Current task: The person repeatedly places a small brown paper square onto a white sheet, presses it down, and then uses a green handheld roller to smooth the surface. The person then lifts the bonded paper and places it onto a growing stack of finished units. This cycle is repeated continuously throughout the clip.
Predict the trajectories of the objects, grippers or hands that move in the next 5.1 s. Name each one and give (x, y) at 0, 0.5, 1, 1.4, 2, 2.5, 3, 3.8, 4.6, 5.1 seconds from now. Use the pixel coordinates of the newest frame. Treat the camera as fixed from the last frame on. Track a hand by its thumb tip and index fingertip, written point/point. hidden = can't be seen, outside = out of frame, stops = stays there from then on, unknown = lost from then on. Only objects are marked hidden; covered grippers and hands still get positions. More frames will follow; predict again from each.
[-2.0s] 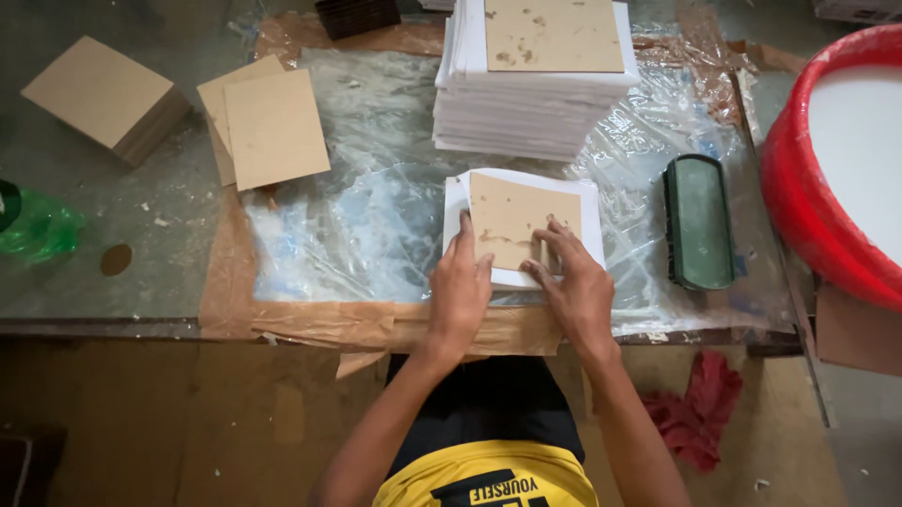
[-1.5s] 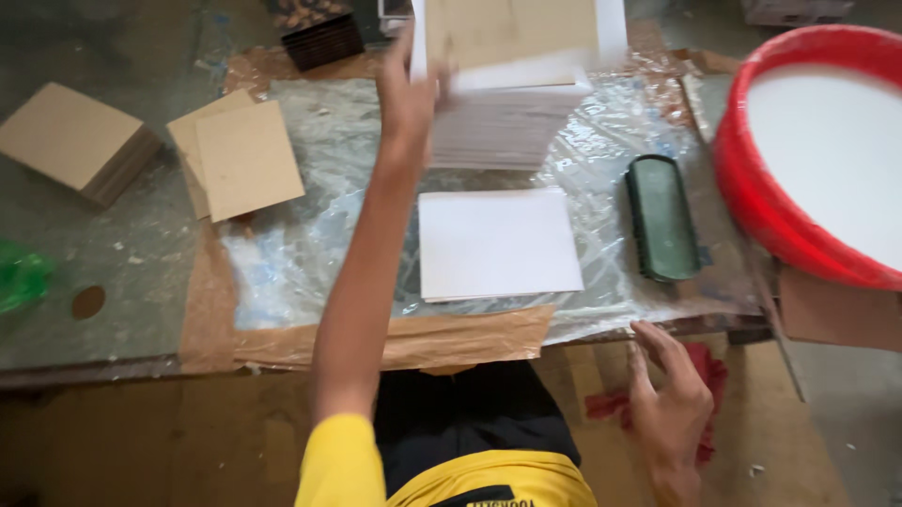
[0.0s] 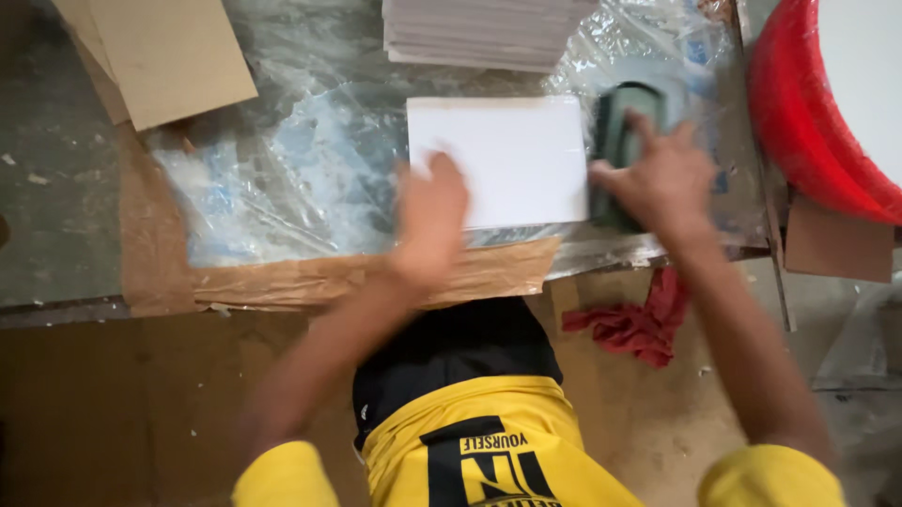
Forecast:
green hand brush: (627, 152) (409, 156) (653, 122) (677, 129) stops
brown card: (172, 54) (172, 54) (161, 70) outside (501, 99) (504, 74) (521, 84) (535, 154) (603, 58) outside
white paper sheet: (498, 162) (498, 162) (498, 162) (498, 162) (498, 162) (498, 162) (498, 162) (487, 164) (554, 81) outside
left hand: (459, 211)/(456, 153) (598, 260)/(605, 220) (217, 89)/(200, 87) (376, 136)/(371, 94) (453, 204)/(469, 161) (452, 133)/(436, 101) (454, 138)/(423, 83) (410, 121)/(393, 106) (514, 104)/(496, 22) outside
right hand: (590, 173)/(630, 109) (372, 184)/(414, 88) (610, 147)/(644, 94) (600, 178)/(599, 152) (574, 180)/(562, 143) (542, 146)/(534, 123) (498, 178)/(511, 126) (512, 203)/(539, 149) (629, 206)/(634, 178) (685, 203)/(703, 173)

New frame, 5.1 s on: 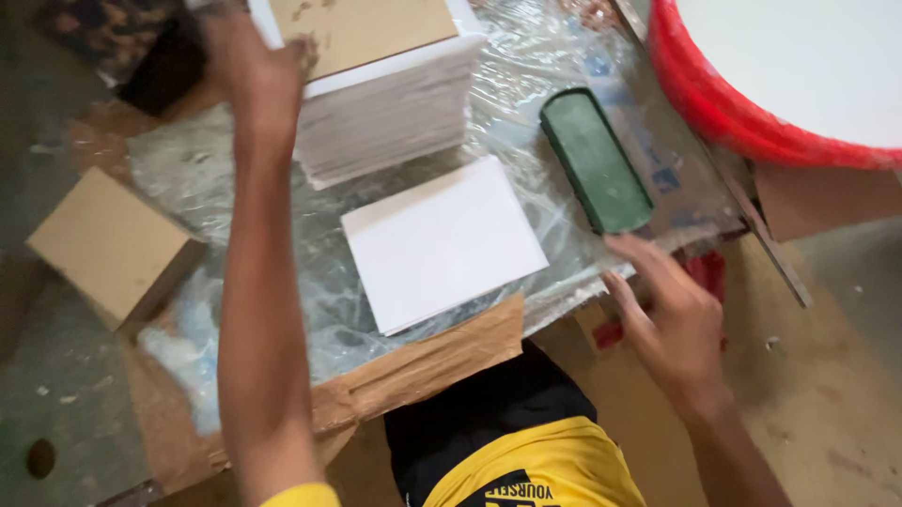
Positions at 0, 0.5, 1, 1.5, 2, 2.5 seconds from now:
green hand brush: (596, 161) (632, 186) (524, 164) (385, 247) (494, 205) (355, 241)
brown card: (364, 28) (310, 95) stops
white paper sheet: (369, 42) (313, 113) stops
left hand: (303, 36)/outside (391, 330)/(358, 259) (390, 333)/(355, 267) (390, 330)/(353, 267) (532, 317)/(523, 277) (507, 379)/(487, 324)
right hand: (609, 277)/(616, 241) (588, 223)/(640, 155) (527, 222)/(534, 155) (388, 310)/(386, 236) (483, 258)/(504, 192) (376, 305)/(365, 227)

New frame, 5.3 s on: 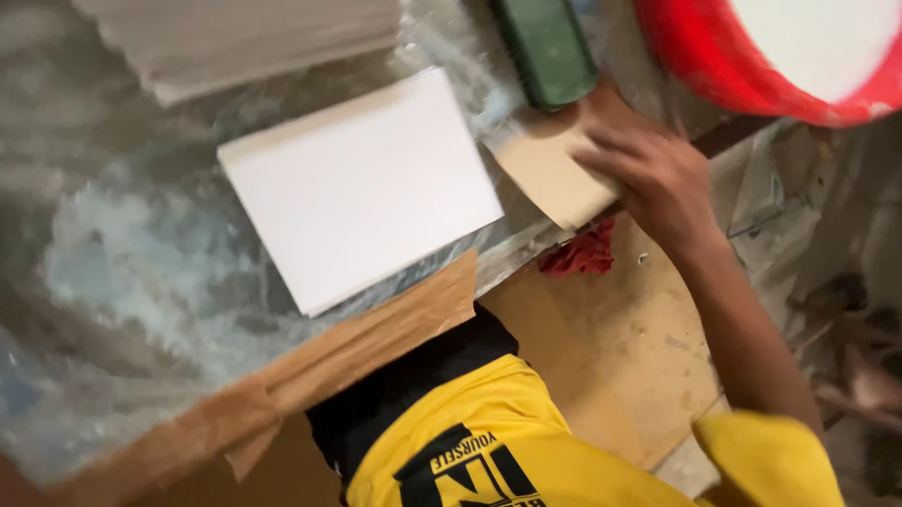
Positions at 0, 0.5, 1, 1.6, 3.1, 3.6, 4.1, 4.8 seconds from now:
green hand brush: (544, 42) (544, 42) (544, 42) (544, 42) (544, 42) (544, 42) (544, 42) (572, 84)
reddish-brown cardboard piece: (561, 166) (639, 179) outside (600, 7) (587, 106) (709, 170) (698, 149) (715, 185)
right hand: (609, 163)/(580, 154) (685, 192)/(677, 168) outside (626, 31)/outside (607, 59)/(616, 40) (766, 211)/(746, 184) (718, 172)/(688, 136) (563, 140)/(579, 74)

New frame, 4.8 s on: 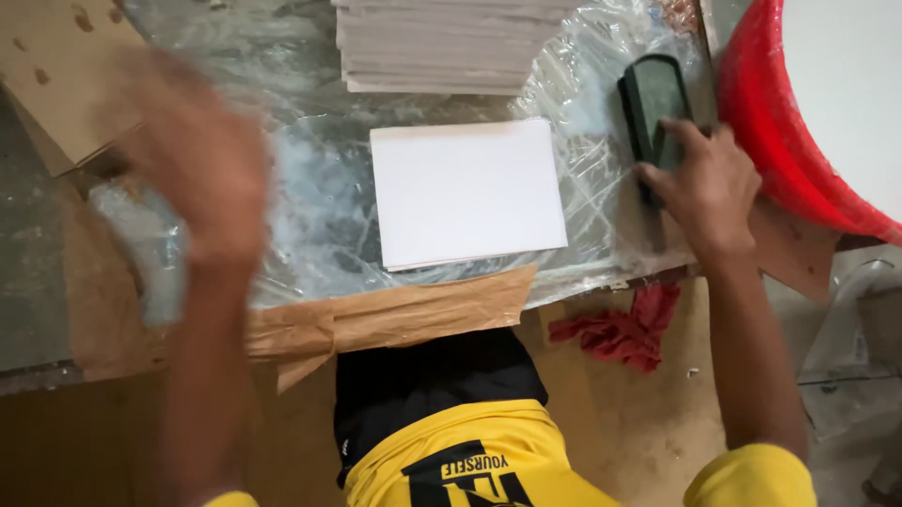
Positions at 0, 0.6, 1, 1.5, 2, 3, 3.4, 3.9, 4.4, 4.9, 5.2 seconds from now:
green hand brush: (657, 124) (679, 132) (679, 132) (679, 132) (679, 132) (679, 132) (679, 132) (679, 132) (679, 132) (678, 122) (592, 70)
brown card: (70, 70) (19, 46) (476, 183) (476, 194) (474, 184) (483, 181) (487, 171) (496, 95) outside outside hidden
white paper sheet: (468, 193) (468, 193) (468, 193) (468, 193) (468, 193) (468, 193) (493, 164) (512, 89) outside outside outside
left hand: (246, 112)/(202, 112) (68, 60)/(69, 54) (413, 235)/(430, 186) (414, 264)/(437, 209) (419, 206)/(412, 171) (411, 161)/(384, 143) (427, 139)/(406, 122) (443, 121)/(409, 30) outside (409, 238)/(400, 150) (411, 245)/(403, 157)
right hand: (637, 170)/(665, 118) (584, 265)/(590, 237) (552, 219)/(554, 183) (532, 235)/(537, 193) (519, 202)/(525, 181) (478, 213)/(494, 172) (485, 205)/(503, 159) (576, 249)/(588, 206) (670, 262)/(685, 223) (642, 146)/(694, 110) (580, 111)/(610, 64)

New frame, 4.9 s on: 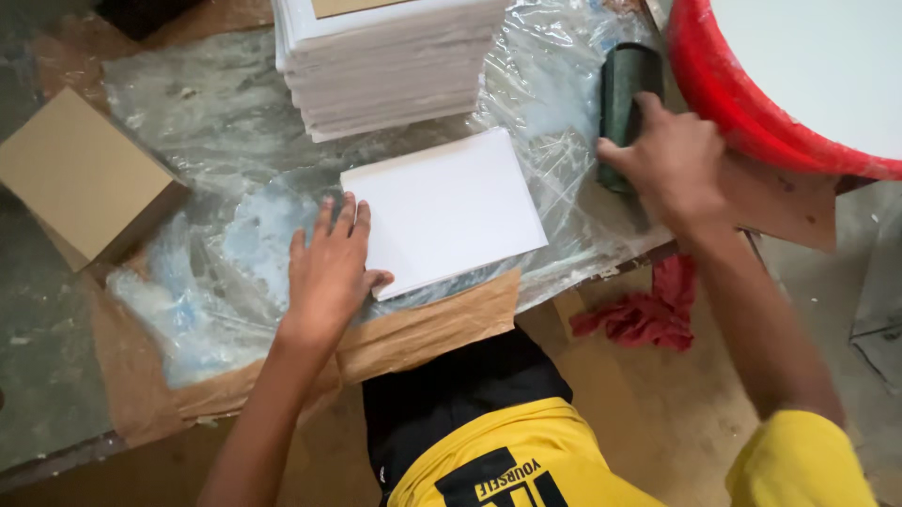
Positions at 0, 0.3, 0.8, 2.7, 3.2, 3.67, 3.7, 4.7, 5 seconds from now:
green hand brush: (629, 113) (531, 84) (450, 154) (523, 137) (263, 252) (594, 107) (616, 114) stops
brown card: (82, 175) (82, 175) (82, 175) hidden hidden hidden hidden (371, 175) (401, 199)
right hand: (596, 144)/(641, 98) (528, 125)/(546, 74) (449, 224)/(464, 150) (478, 209)/(473, 149) (268, 304)/(223, 233) (562, 159)/(573, 125) (555, 168)/(566, 136) (493, 212)/(484, 198) (436, 236)/(428, 197)

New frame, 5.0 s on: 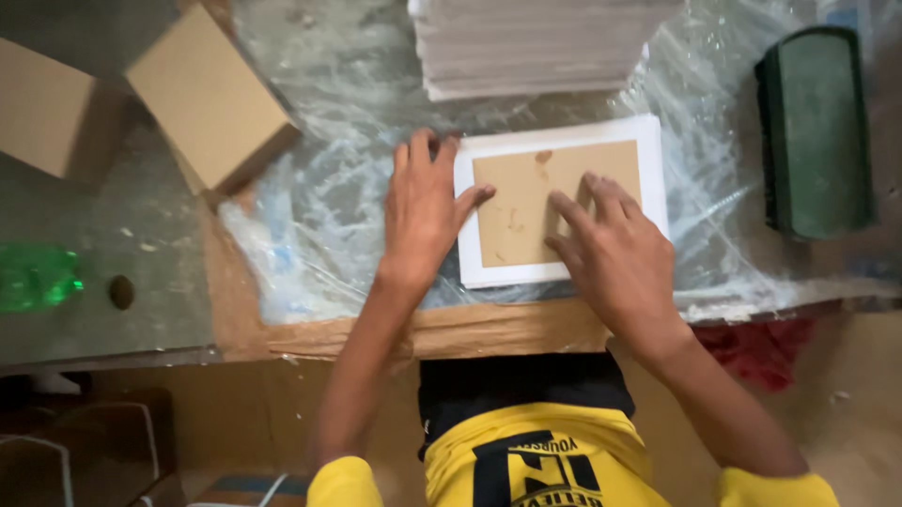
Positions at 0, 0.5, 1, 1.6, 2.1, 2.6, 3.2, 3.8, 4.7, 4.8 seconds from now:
left hand: (489, 190)/(455, 135) (493, 180)/(467, 135) (495, 181)/(466, 141) (490, 175)/(460, 144) (490, 176)/(462, 163) (485, 178)/(452, 156) (485, 179)/(452, 158) (484, 184)/(453, 166) (480, 216)/(454, 180) (482, 219)/(455, 183)

